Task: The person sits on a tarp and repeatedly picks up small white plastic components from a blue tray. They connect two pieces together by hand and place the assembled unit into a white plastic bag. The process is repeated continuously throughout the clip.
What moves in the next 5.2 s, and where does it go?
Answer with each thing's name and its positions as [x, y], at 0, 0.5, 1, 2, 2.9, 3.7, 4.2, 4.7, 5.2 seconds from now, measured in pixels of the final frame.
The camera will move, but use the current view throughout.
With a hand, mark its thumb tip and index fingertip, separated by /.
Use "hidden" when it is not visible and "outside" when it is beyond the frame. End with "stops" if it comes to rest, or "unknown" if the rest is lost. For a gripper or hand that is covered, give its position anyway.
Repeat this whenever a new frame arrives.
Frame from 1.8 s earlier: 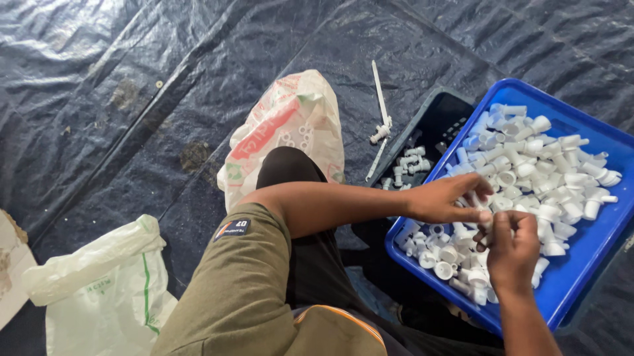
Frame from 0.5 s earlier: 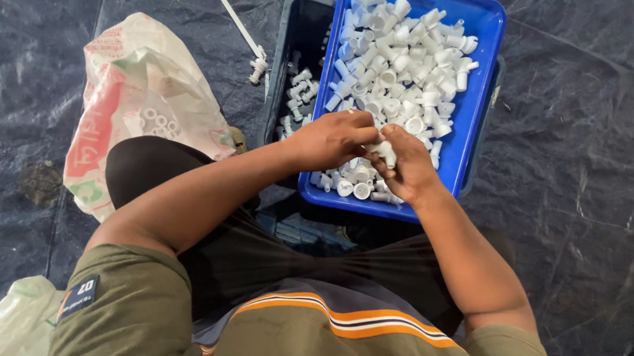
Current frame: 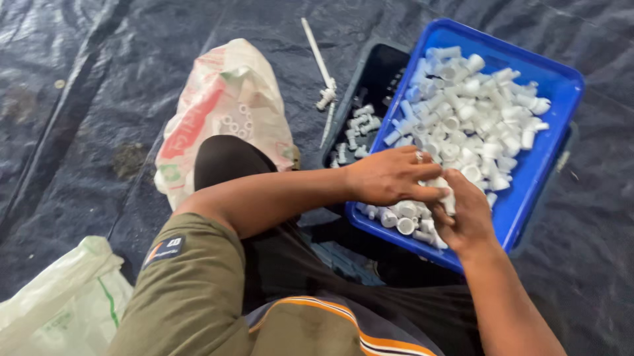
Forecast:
white plastic tap body: [443, 193] [435, 191] [427, 198] hidden hidden hidden hidden hidden hidden
white plastic tap body: hidden hidden hidden hidden [409, 165] [415, 161] [419, 162] [426, 176] [434, 175]
white plastic ring nut: hidden hidden hidden [401, 162] [395, 143] [395, 149] [396, 151] [400, 164] [410, 162]
left hand: [419, 193]/[440, 191] [421, 196]/[430, 179] [418, 206]/[432, 186] [376, 158]/[363, 136] [402, 139]/[392, 142] [404, 141]/[410, 143] [408, 155]/[407, 147] [410, 180]/[412, 160] [410, 169]/[421, 164]
right hand: [457, 171]/[451, 176] [450, 169]/[442, 179] [440, 172]/[424, 178] [397, 183]/[392, 174] [402, 179]/[414, 160] [410, 170]/[423, 157] [417, 175]/[430, 162] [426, 174]/[421, 173] [426, 176]/[428, 171]

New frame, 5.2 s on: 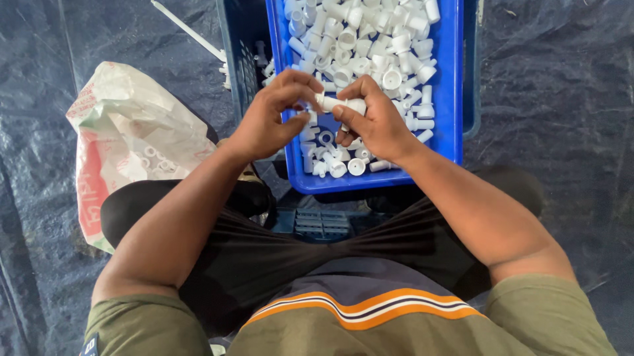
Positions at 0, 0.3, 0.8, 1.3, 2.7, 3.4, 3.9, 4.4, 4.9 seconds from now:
white plastic ring nut: [320, 102] [318, 102] [324, 98] [320, 100] [324, 105] [320, 107] [318, 109] [338, 107] [328, 114]
left hand: [310, 115]/[318, 104] [312, 100]/[314, 95] [330, 137]/[316, 108] [330, 121]/[315, 112] [320, 100]/[321, 101] [299, 115]/[304, 113] [311, 119]/[319, 98] [323, 119]/[324, 94] [321, 125]/[317, 105]

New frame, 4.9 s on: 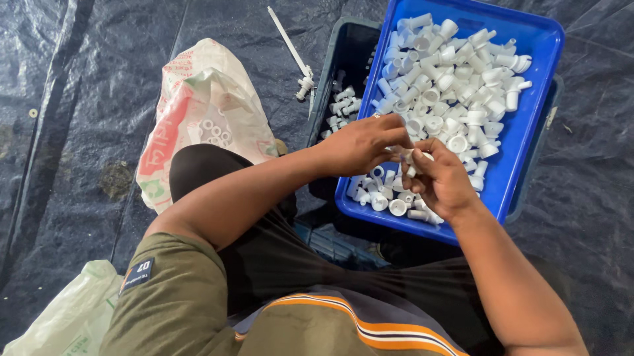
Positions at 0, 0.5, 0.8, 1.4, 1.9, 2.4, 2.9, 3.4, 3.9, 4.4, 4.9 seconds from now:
white plastic tap body: [412, 157] [408, 158] [405, 154] [410, 154] [377, 118] hidden hidden hidden hidden hidden hidden
white plastic ring nut: hidden hidden hidden hidden [390, 143] [386, 139] [385, 140] [383, 141] [383, 114] [388, 126] [384, 130]
left hand: [400, 159]/[402, 141] [400, 160]/[400, 141] [401, 140]/[396, 140] [400, 158]/[403, 138] [381, 133]/[373, 108] [332, 131]/[322, 112] [350, 133]/[332, 111] [383, 151]/[376, 122] [388, 122]/[393, 110] [390, 133]/[392, 119] [387, 117]/[379, 136]
right hand: [412, 149]/[409, 147] [413, 149]/[409, 151] [397, 160]/[417, 146] [410, 153]/[411, 150] [407, 161]/[419, 146] [389, 166]/[383, 149] [382, 158]/[376, 151] [393, 137]/[405, 124] [400, 135]/[402, 118] [395, 146]/[405, 126] [395, 144]/[402, 129]

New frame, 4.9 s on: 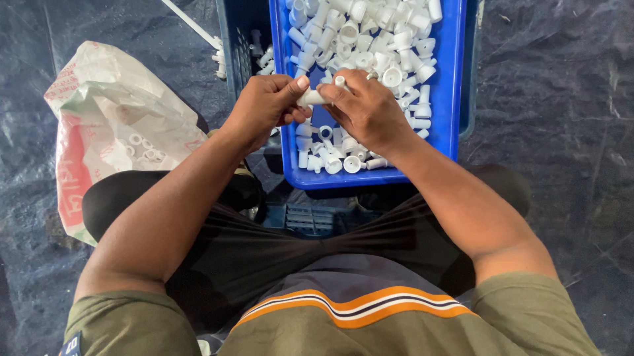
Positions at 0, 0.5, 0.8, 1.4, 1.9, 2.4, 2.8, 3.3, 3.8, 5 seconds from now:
white plastic tap body: [322, 96] [331, 100] [337, 100] [341, 96] [341, 97] [342, 100] [337, 104] [337, 107] [341, 99] [348, 103]
white plastic ring nut: [303, 97] [310, 97] [313, 98] [326, 89] [325, 94] [321, 95] [317, 99] [319, 102] [326, 97] [331, 104]
left hand: [304, 79]/[305, 102] [308, 89]/[306, 91] [316, 108]/[311, 89] [317, 91]/[311, 74] [318, 104]/[323, 88] [318, 91]/[318, 90] [319, 95]/[313, 82] [318, 95]/[314, 83] [321, 104]/[316, 83] [333, 112]/[326, 94]
right hand: [322, 107]/[321, 89] [321, 111]/[323, 90] [327, 105]/[324, 101] [338, 94]/[330, 98] [340, 96]/[335, 101] [332, 106]/[336, 93] [331, 116]/[339, 97] [332, 120]/[342, 99] [335, 107]/[346, 86] [347, 97]/[348, 96]

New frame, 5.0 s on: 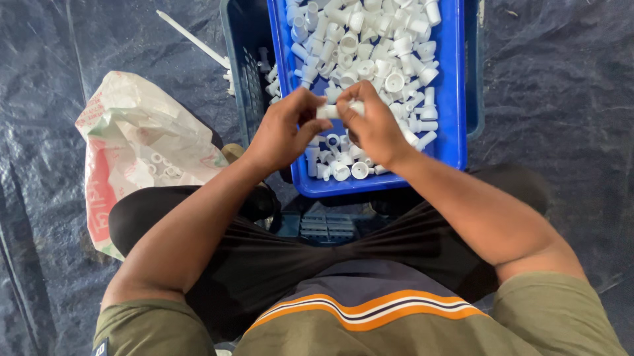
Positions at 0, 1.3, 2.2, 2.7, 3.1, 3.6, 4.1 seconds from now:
white plastic tap body: [342, 110] [338, 110] [335, 107] [327, 112] hidden hidden hidden
white plastic ring nut: [333, 140] [333, 140] [333, 140] [333, 140] [333, 140] [325, 126] [317, 110]
left hand: [327, 119]/[320, 102] [333, 102]/[338, 106] [334, 129]/[324, 100] [328, 128]/[321, 101] [261, 102]/[243, 87] [281, 106]/[256, 92] [293, 105]/[282, 86]
right hand: [340, 104]/[343, 103] [331, 120]/[346, 111] [351, 96]/[350, 100] [343, 99]/[336, 97] [339, 129]/[334, 114] [334, 126]/[326, 119] [318, 116]/[317, 105]

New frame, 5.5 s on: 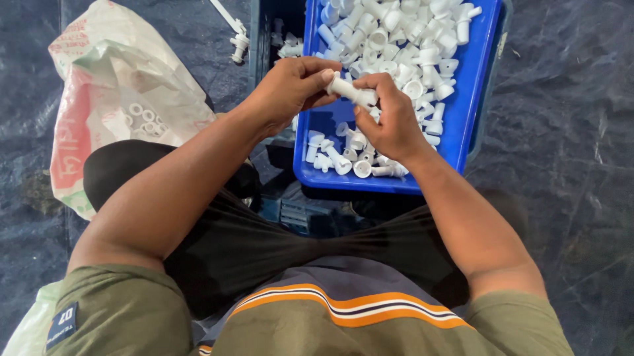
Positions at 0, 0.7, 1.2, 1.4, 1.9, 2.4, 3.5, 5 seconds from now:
white plastic tap body: [352, 93] [349, 101] [349, 101] [348, 102] [360, 100] [358, 108] [367, 99] [383, 109]
white plastic ring nut: [333, 83] [338, 92] [337, 93] [338, 95] [348, 87] [351, 96] [361, 90] [359, 98]
left hand: [329, 71]/[341, 70] [337, 75]/[337, 94] [336, 72]/[329, 98] [338, 74]/[331, 98] [344, 89]/[346, 82] [347, 84]/[347, 94] [358, 98]/[355, 83] [324, 306]/[365, 278]
right hand: [358, 109]/[361, 84] [350, 114]/[356, 93] [353, 111]/[353, 91] [352, 112]/[352, 94] [352, 108]/[359, 98] [354, 116]/[367, 98] [364, 101]/[367, 97] [375, 113]/[377, 102]

